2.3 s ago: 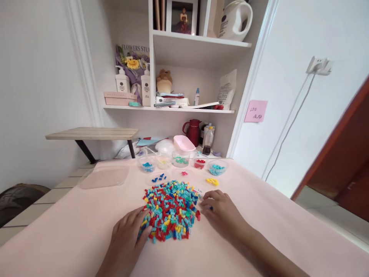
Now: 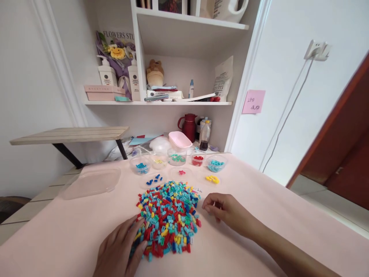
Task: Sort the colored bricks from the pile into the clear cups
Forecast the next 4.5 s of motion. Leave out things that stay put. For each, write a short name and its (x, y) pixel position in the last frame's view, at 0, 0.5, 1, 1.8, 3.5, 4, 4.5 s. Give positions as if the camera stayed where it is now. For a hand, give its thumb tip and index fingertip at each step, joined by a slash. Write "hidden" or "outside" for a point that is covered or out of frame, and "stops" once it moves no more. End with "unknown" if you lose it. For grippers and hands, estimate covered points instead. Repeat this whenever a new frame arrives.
light blue brick: hidden hidden hidden (210, 212) hidden (205, 144) hidden
right hand: (208, 207)/(205, 212) (206, 224)/(197, 224) (206, 224)/(199, 225) (211, 206)/(210, 208) (206, 218)/(204, 222) (204, 145)/(202, 145) (212, 200)/(208, 202)

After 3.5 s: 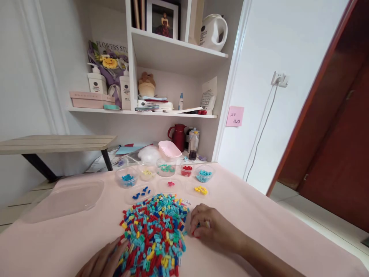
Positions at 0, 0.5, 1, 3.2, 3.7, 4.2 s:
pink brick: hidden (197, 236) (197, 236) (174, 193) hidden hidden
right hand: (195, 234)/(193, 239) (193, 156)/(191, 156) (200, 214)/(196, 216) (179, 193)/(174, 197) unknown

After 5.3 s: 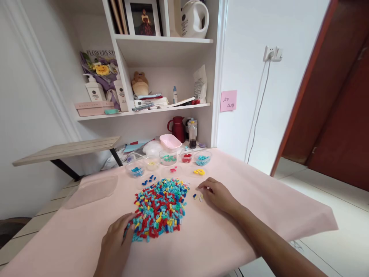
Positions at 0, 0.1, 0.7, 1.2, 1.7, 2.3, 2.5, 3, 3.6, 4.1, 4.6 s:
pale yellow brick: (201, 195) (201, 195) (200, 196) (202, 197) (199, 194) (194, 181) (174, 164) (163, 154) hidden hidden hidden
cream brick: (200, 199) (200, 199) (200, 199) (200, 199) (200, 199) (200, 199) (200, 199) (200, 199) (200, 199) (199, 198) (192, 199)
right hand: (207, 191)/(198, 190) (208, 193)/(197, 191) (206, 199)/(200, 197) (207, 199)/(206, 201) (205, 196)/(204, 198) (194, 182)/(197, 183) (175, 165)/(178, 165) (166, 154)/(165, 156) (197, 176)/(194, 179) (197, 195)/(201, 196) (195, 202)/(193, 200)

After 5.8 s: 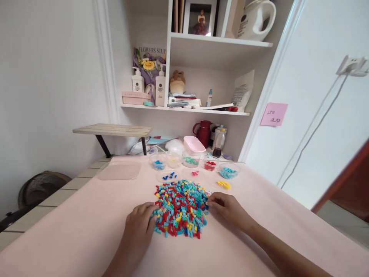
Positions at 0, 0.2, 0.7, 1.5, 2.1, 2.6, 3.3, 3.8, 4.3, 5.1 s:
cream brick: (208, 202) (191, 176) (187, 149) hidden hidden hidden hidden hidden hidden hidden
pale yellow brick: (216, 206) (216, 206) (216, 206) (216, 206) (216, 206) (216, 206) (216, 206) (215, 202) (216, 204) (182, 147)
right hand: (208, 202)/(208, 207) (193, 177)/(193, 180) (188, 151)/(185, 153) (215, 198)/(208, 196) (217, 199)/(209, 196) (219, 199)/(210, 197) (219, 201)/(210, 197) (217, 208)/(213, 202) (217, 208)/(215, 206) (184, 150)/(183, 150)

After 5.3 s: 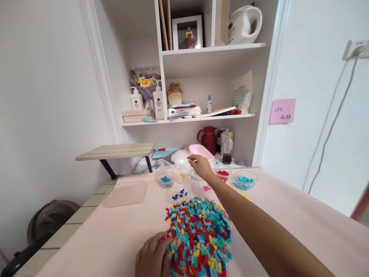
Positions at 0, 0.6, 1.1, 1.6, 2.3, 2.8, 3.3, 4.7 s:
light blue brick: hidden hidden hidden hidden hidden (239, 227) (242, 228) (247, 179)
right hand: (190, 161)/(187, 160) (235, 229)/(228, 229) (223, 270)/(216, 262) (248, 224)/(237, 219) (248, 232)/(233, 226) (254, 235)/(238, 222) (253, 237)/(244, 231) (247, 170)/(249, 167)

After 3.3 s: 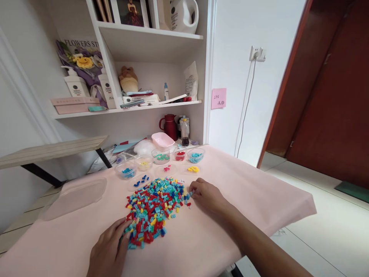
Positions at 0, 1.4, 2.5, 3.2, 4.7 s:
light blue brick: (190, 193) (194, 156) hidden hidden hidden
red brick: (189, 205) (189, 205) (188, 205) (188, 204) (172, 159)
right hand: (196, 197)/(191, 195) (193, 148)/(195, 146) (193, 205)/(191, 203) (190, 208)/(188, 206) (172, 157)/(171, 159)

